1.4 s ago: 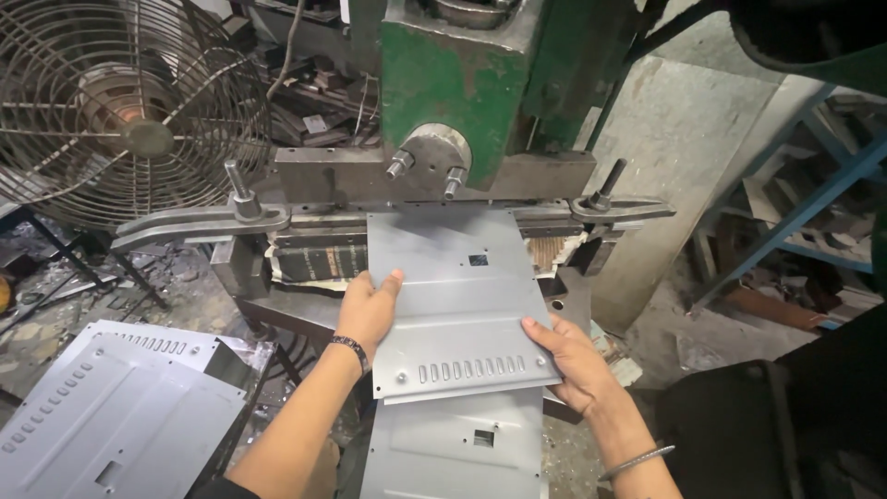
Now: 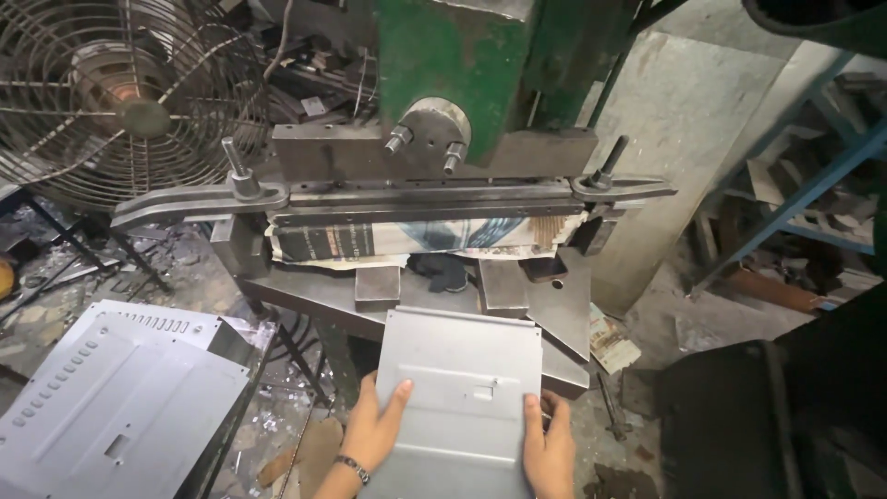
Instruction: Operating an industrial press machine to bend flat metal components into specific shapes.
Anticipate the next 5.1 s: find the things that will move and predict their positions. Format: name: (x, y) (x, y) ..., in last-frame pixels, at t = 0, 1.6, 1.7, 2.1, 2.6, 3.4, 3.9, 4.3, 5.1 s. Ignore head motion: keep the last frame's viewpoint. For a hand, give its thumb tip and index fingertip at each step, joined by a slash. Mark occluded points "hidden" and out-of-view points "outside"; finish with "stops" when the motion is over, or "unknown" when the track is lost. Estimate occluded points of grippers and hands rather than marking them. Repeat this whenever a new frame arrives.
grey louvered metal panel: (122, 409) hidden (115, 444) (234, 396) (447, 303) (458, 284) (459, 285) (421, 371) (456, 286)
right hand: (531, 402)/(546, 397) (567, 409)/(564, 400) (543, 404)/(533, 397) (464, 335)/(431, 352) (506, 264)/(502, 271) (508, 241)/(512, 250) (511, 254)/(511, 258) (555, 301)/(499, 319) (534, 299)/(514, 298)

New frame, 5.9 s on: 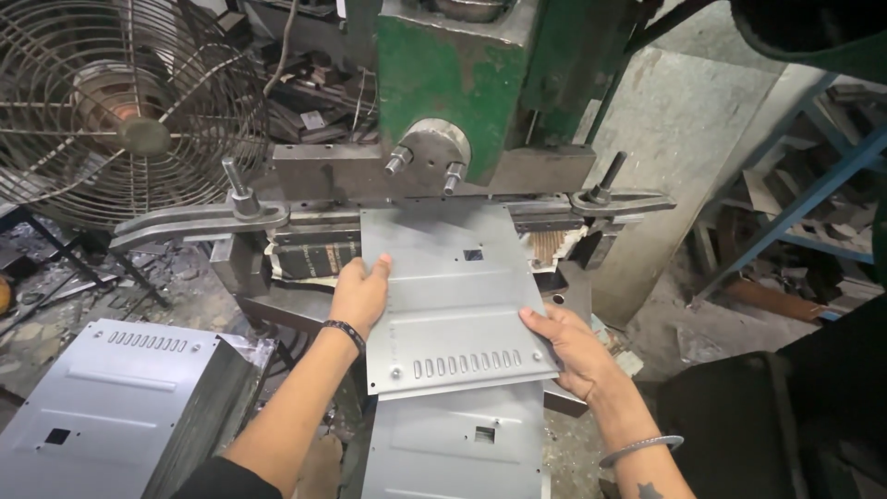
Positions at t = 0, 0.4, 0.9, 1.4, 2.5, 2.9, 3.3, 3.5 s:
grey louvered metal panel: (455, 298) (456, 301) (455, 321) (457, 434) (447, 432) stops
left hand: (387, 256)/(382, 278) (388, 261)/(382, 280) (385, 288)/(379, 281) (395, 418)/(384, 408) unknown
right hand: (525, 310)/(508, 315) (524, 314)/(508, 316) (536, 341)/(531, 336) (517, 456)/(537, 443) (567, 440)/(575, 432) (595, 442)/(601, 430) (617, 470)/(625, 470) (584, 465)/(591, 457)

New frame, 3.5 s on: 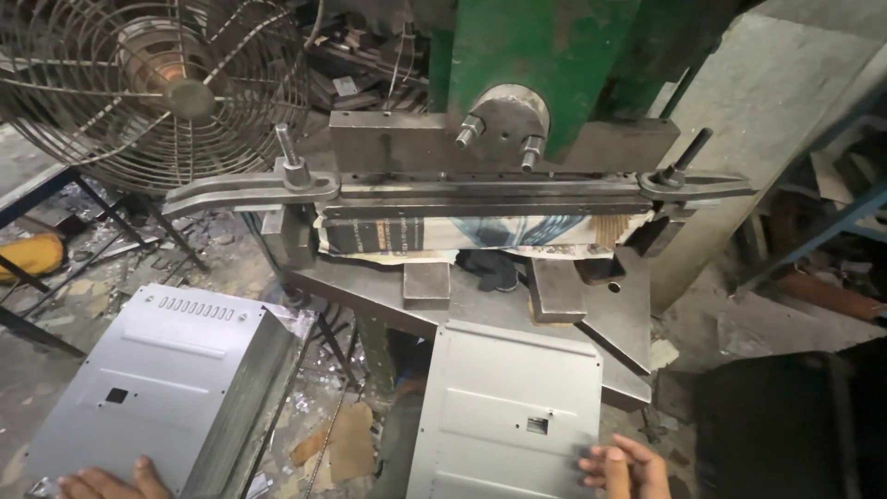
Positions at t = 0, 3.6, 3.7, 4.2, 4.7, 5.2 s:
grey louvered metal panel: (150, 385) (159, 368) (286, 334) (525, 278) (521, 281) (519, 284)
left hand: (142, 458)/(84, 469) (51, 424)/(55, 417) (189, 381)/(196, 360) (456, 265)/(469, 263) (447, 253)/(459, 258) (442, 255)/(454, 257)
right hand: (621, 452)/(628, 445) (536, 410)/(524, 409) (531, 373)/(506, 373) (592, 274)/(584, 281) (582, 273)/(575, 281) (579, 275)/(572, 282)

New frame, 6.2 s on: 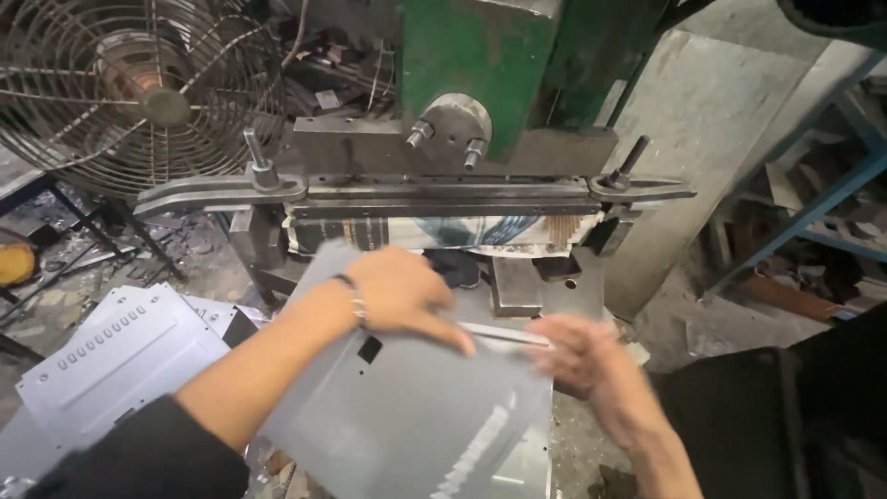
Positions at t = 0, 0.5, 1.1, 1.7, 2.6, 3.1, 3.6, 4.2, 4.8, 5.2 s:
grey louvered metal panel: (402, 388) (458, 312) (467, 276) (467, 280) (463, 424) (462, 415) (465, 429) stops
grey louvered metal panel: (122, 371) (122, 371) (122, 371) (122, 371) (122, 371) hidden hidden (475, 280) (476, 281) (464, 294)
left hand: (470, 337)/(430, 315) (419, 282)/(366, 234) (407, 247)/(407, 255) (405, 249)/(406, 256) (264, 366)/(216, 342) unknown
right hand: (601, 320)/(552, 321) (520, 324)/(509, 322) (535, 279)/(517, 285) (533, 280)/(514, 285) (512, 481)/(560, 396) (528, 460)/(552, 449) (529, 441)/(547, 426) (539, 278)/(536, 293) (535, 279)/(533, 294) (519, 305)/(515, 300)

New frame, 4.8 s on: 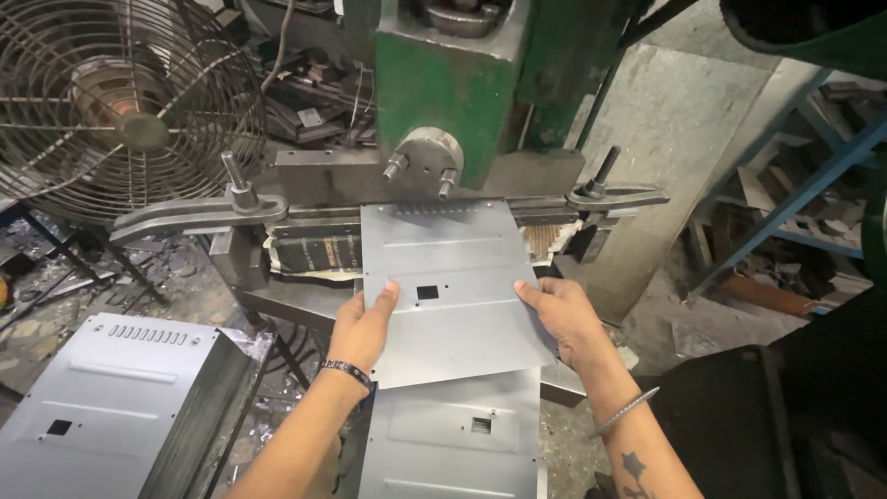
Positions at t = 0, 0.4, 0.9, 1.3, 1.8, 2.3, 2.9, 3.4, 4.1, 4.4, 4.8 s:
grey louvered metal panel: (452, 291) (443, 304) (360, 409) (410, 351) (448, 292) (447, 290) (448, 298) (453, 404) (446, 428) stops
left hand: (392, 284)/(401, 291) (383, 312)/(377, 303) (436, 335)/(392, 330) (437, 321)/(414, 271) (387, 260)/(392, 271) (386, 260)/(389, 271) (387, 261)/(387, 268) (384, 378)/(354, 347) (365, 361)/(345, 359) (141, 360)/(100, 367) (157, 471)/(77, 464)
right hand: (517, 285)/(516, 299) (503, 311)/(499, 306) (515, 361)/(491, 347) (475, 360)/(462, 360) (514, 282)/(498, 297) (513, 280)/(498, 296) (514, 279)/(505, 283) (532, 410)/(555, 392) (520, 432)/(555, 419) (570, 424)/(596, 413) (516, 425)/(541, 408)

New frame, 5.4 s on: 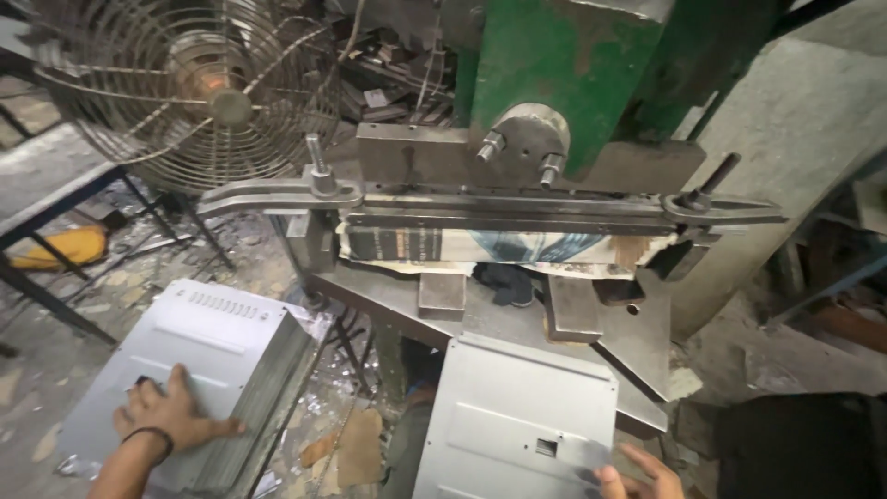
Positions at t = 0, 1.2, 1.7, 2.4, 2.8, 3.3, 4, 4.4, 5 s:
grey louvered metal panel: (177, 377) (214, 439) (248, 415) (541, 301) (538, 300) (540, 295) (449, 412) (529, 327) (544, 299)
left hand: (242, 429)/(180, 370) (199, 469)/(119, 464) (184, 477)/(189, 443) (474, 278)/(478, 288) (463, 250)/(478, 263) (466, 254)/(466, 261) (547, 412)/(512, 368) (481, 291)/(442, 246) (463, 261)/(458, 278)
right hand: (612, 461)/(634, 453) (495, 493)/(497, 466) (510, 447)/(495, 438) (606, 283)/(606, 293) (603, 282)/(602, 291) (605, 287)/(601, 294) (512, 429)/(489, 394) (588, 349)/(572, 345) (613, 303)/(589, 309)

